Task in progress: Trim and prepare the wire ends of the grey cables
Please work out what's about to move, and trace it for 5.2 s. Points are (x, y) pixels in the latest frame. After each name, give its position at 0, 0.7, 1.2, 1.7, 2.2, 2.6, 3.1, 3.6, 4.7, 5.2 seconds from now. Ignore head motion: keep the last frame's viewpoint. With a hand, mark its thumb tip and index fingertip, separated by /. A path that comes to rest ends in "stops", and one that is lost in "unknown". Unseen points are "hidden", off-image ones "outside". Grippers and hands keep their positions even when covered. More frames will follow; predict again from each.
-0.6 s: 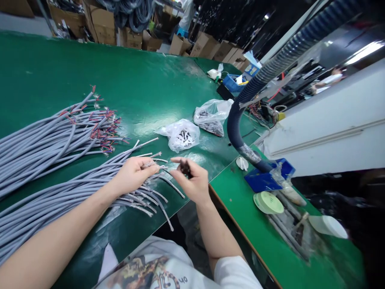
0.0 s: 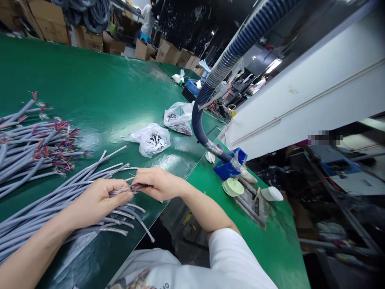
small black wire cutters: (138, 187) (154, 177) (143, 173) (136, 183) (146, 165) (144, 174) (143, 157) (150, 175) (141, 170) (135, 195)
grey multi-core cable: (119, 192) (115, 176) (116, 186) (108, 177) (98, 168) (96, 174) (89, 187) (87, 185) (79, 185) (84, 188)
left hand: (133, 193)/(119, 204) (125, 178)/(127, 178) (129, 193)/(128, 195) (120, 177)/(120, 171) (112, 172)/(114, 160) (116, 176)/(113, 167) (102, 178)/(97, 180) (109, 185)/(100, 169) (99, 185)/(96, 179) (104, 181)/(108, 174)
right hand: (139, 188)/(137, 193) (143, 174)/(136, 174) (130, 182)/(137, 186) (130, 182)/(122, 185) (132, 164)/(136, 172) (131, 174)/(127, 179) (125, 162)/(130, 166) (134, 174)/(139, 182) (127, 170)/(137, 177) (116, 201)/(124, 210)

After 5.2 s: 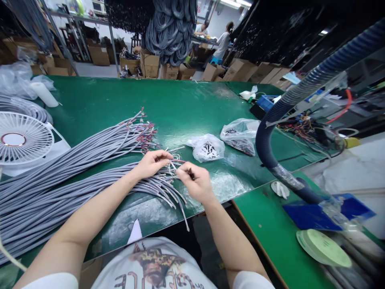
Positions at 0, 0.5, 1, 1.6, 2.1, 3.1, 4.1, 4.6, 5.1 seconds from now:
small black wire cutters: (191, 173) (182, 156) (196, 142) (179, 151) (167, 153) (176, 148) (170, 155) (180, 159) (172, 160)
grey multi-core cable: (161, 160) (161, 164) (156, 154) (161, 161) (156, 152) (153, 151) (154, 154) stops
left hand: (170, 162)/(172, 160) (171, 170)/(168, 161) (167, 155)/(168, 152) (170, 161)/(172, 162) (164, 152)/(162, 151) (163, 147)/(158, 147) (163, 148)/(158, 150) stops
right hand: (179, 172)/(181, 181) (173, 166)/(176, 167) (187, 143)/(186, 143) (172, 152)/(181, 161) (158, 154)/(162, 150) (169, 148)/(171, 154) (165, 152)/(161, 153) (177, 162)/(174, 164) (171, 165)/(169, 155)

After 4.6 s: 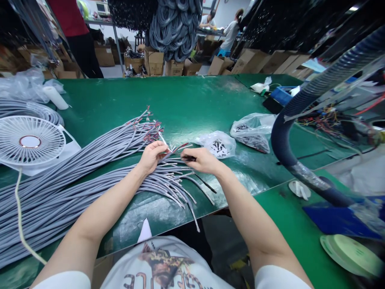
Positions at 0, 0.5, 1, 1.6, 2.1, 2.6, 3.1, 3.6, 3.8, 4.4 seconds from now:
small black wire cutters: (189, 158) (181, 159) (178, 156) (187, 161) (226, 148) (244, 143) (240, 131) (257, 144) (258, 153) (262, 161)
grey multi-core cable: (161, 155) (163, 154) (164, 154) (165, 155) (172, 159) (172, 161) hidden hidden hidden hidden
clear bag of black and white sleeves: (218, 145) (218, 145) (218, 145) (218, 145) (218, 145) (217, 146) (212, 131) (225, 141) (229, 144) (234, 150)
left hand: (169, 147)/(164, 149) (170, 148)/(167, 150) (172, 152)/(168, 154) (172, 153)/(171, 155) (180, 164)/(181, 160) (182, 164)/(181, 163) (203, 146)/(211, 143) (221, 146)/(224, 145) (226, 149)/(230, 148) (225, 157)/(244, 148)
right hand: (185, 162)/(183, 164) (180, 164)/(177, 154) (178, 160)/(177, 156) (180, 161)/(177, 156) (215, 146)/(213, 149) (234, 145)/(236, 147) (234, 134)/(232, 137) (250, 142)/(249, 146) (252, 151)/(251, 156) (257, 159)/(251, 157)

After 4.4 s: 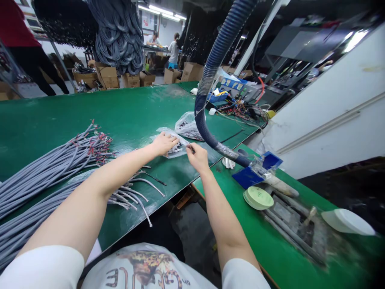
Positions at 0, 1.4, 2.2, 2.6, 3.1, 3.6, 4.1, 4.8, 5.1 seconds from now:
small black wire cutters: (191, 149) (180, 140) (166, 156) (160, 180) (135, 170) (114, 178) (131, 174) (127, 160) (125, 159)
grey multi-core cable: hidden hidden hidden hidden (91, 166) (92, 168) (100, 165) stops
left hand: (168, 152)/(180, 141) (178, 136)/(176, 127) unknown
right hand: (187, 148)/(184, 147) (176, 141)/(174, 141) (158, 154)/(156, 151) (148, 179)/(146, 177) (120, 173)/(118, 170) (102, 176)/(97, 174) (116, 174)/(115, 173) (110, 162)/(113, 162) (109, 159)/(114, 162)

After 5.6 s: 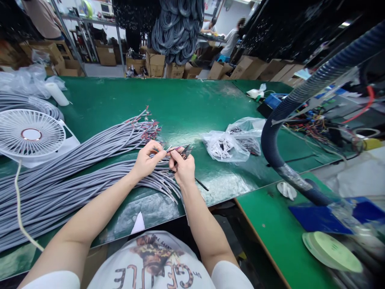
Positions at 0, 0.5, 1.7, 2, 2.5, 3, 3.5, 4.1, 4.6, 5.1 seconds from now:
small black wire cutters: (183, 155) (176, 151) (167, 165) (165, 163) (166, 165) (169, 167) (170, 168) (167, 166) stops
grey multi-core cable: (157, 155) (150, 159) (152, 160) (151, 161) (153, 163) (153, 161) stops
left hand: (166, 153)/(161, 155) (157, 155)/(161, 144) (158, 159)/(165, 155) (160, 160)/(167, 157) (163, 164)/(170, 158) (162, 161)/(165, 159) (164, 162)/(159, 164) (171, 155)/(167, 160) (165, 151)/(163, 159) (164, 150)/(162, 158)
right hand: (172, 149)/(171, 152) (162, 150)/(165, 153) (167, 170)/(164, 159) (167, 169)/(163, 158) (168, 169)/(163, 163) (167, 169)/(162, 162) (167, 169)/(163, 163) (164, 167)/(160, 162) (162, 169)/(157, 164) (163, 170)/(158, 166)

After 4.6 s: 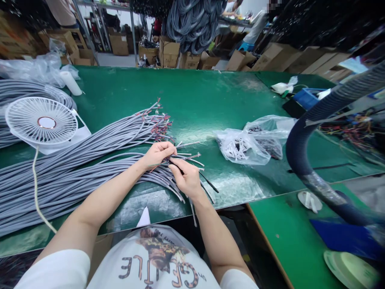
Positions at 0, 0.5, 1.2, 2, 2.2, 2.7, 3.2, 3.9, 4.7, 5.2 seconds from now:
small black wire cutters: (175, 165) (177, 166) (238, 158) (204, 170) (200, 159) (187, 158) (201, 161) (215, 164) (219, 165) (219, 165)
grey multi-core cable: (165, 155) (164, 154) (166, 151) (165, 155) (166, 155) (165, 152) (146, 105) (153, 143) (158, 138) (154, 128)
left hand: (176, 148)/(173, 156) (175, 146)/(172, 155) (175, 153)/(175, 153) (174, 158)/(173, 158) (174, 161)/(174, 161) (176, 155)/(175, 155) (154, 111)/(154, 99) (161, 144)/(158, 144) (162, 144)/(161, 144) (159, 132)/(159, 127)
right hand: (171, 166)/(166, 160) (172, 167)/(167, 163) (228, 153)/(228, 143) (191, 167)/(186, 167) (183, 157)/(181, 157) (173, 156)/(176, 149) (231, 151)/(226, 142) (212, 167)/(210, 165) (206, 174)/(201, 171) (207, 175)/(201, 171)

